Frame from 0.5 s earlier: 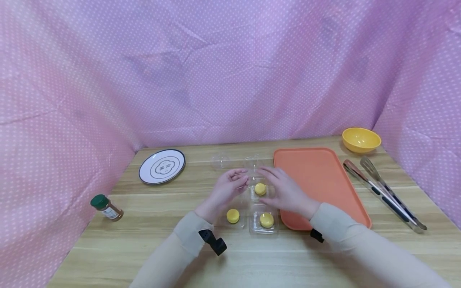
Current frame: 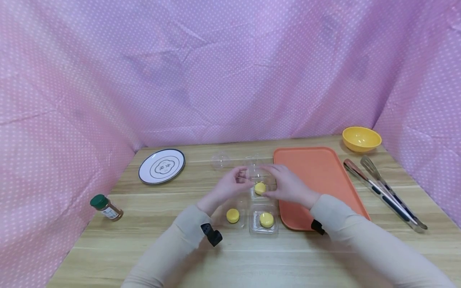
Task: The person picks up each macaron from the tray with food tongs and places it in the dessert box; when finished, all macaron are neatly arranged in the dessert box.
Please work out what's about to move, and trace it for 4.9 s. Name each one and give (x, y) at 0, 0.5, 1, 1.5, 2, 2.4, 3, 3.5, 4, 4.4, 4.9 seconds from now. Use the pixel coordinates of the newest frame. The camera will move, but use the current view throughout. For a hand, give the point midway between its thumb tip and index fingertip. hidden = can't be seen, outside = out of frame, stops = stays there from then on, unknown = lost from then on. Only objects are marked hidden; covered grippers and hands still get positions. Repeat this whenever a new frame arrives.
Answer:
clear plastic dessert box lid: (257, 178) (258, 183) (260, 186) (260, 187) stops
left hand: (250, 177) (253, 183) (253, 188) (254, 192) (254, 193) (254, 192) (247, 182) (232, 172) (226, 170) stops
right hand: (259, 182) (259, 185) (259, 190) stops

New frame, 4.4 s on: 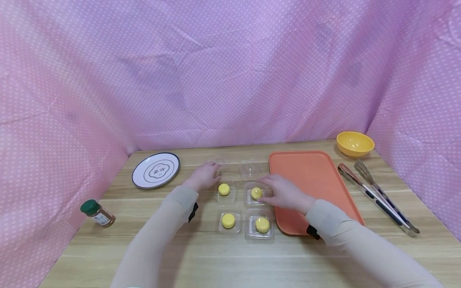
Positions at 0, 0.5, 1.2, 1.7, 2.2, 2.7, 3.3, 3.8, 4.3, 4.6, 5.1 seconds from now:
clear plastic dessert box lid: (217, 165) (217, 165) (217, 164) (216, 166) (207, 166) (202, 165) (210, 167) (228, 172) (230, 176) (228, 179) (226, 186)
left hand: (219, 172) (220, 172) (217, 173) (215, 172) (204, 166) (197, 163) (207, 169) (216, 176) (218, 179) (218, 181) (216, 186)
right hand: (256, 192) (255, 193) (254, 194) (254, 194) (251, 193) (252, 190) (243, 179) (237, 177) (235, 181) (234, 183) (229, 188)

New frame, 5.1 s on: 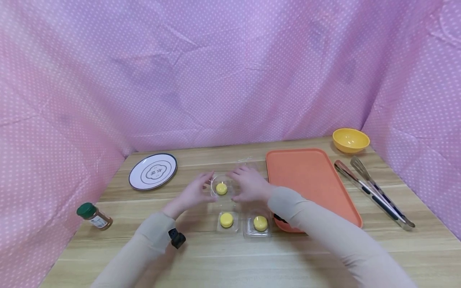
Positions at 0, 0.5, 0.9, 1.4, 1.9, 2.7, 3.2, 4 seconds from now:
right hand: (226, 188) (227, 189) (226, 190) (225, 190) (225, 191) (228, 185) (248, 169) (252, 175)

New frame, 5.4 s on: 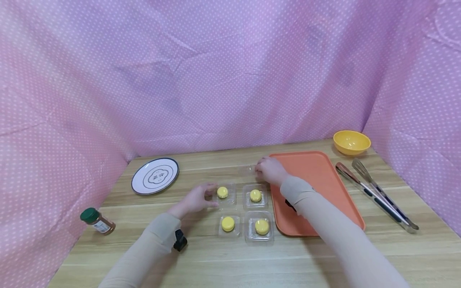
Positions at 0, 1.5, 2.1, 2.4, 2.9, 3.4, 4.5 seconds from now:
clear plastic dessert box lid: (249, 170) (233, 190) (231, 201) (228, 206) (226, 214) (227, 220) (227, 222)
left hand: (216, 197) (226, 196) (226, 208) (223, 210) (215, 216) (221, 223) (220, 226)
right hand: (256, 174) (236, 183) (231, 188) (230, 191) (227, 213) (228, 224) (226, 229)

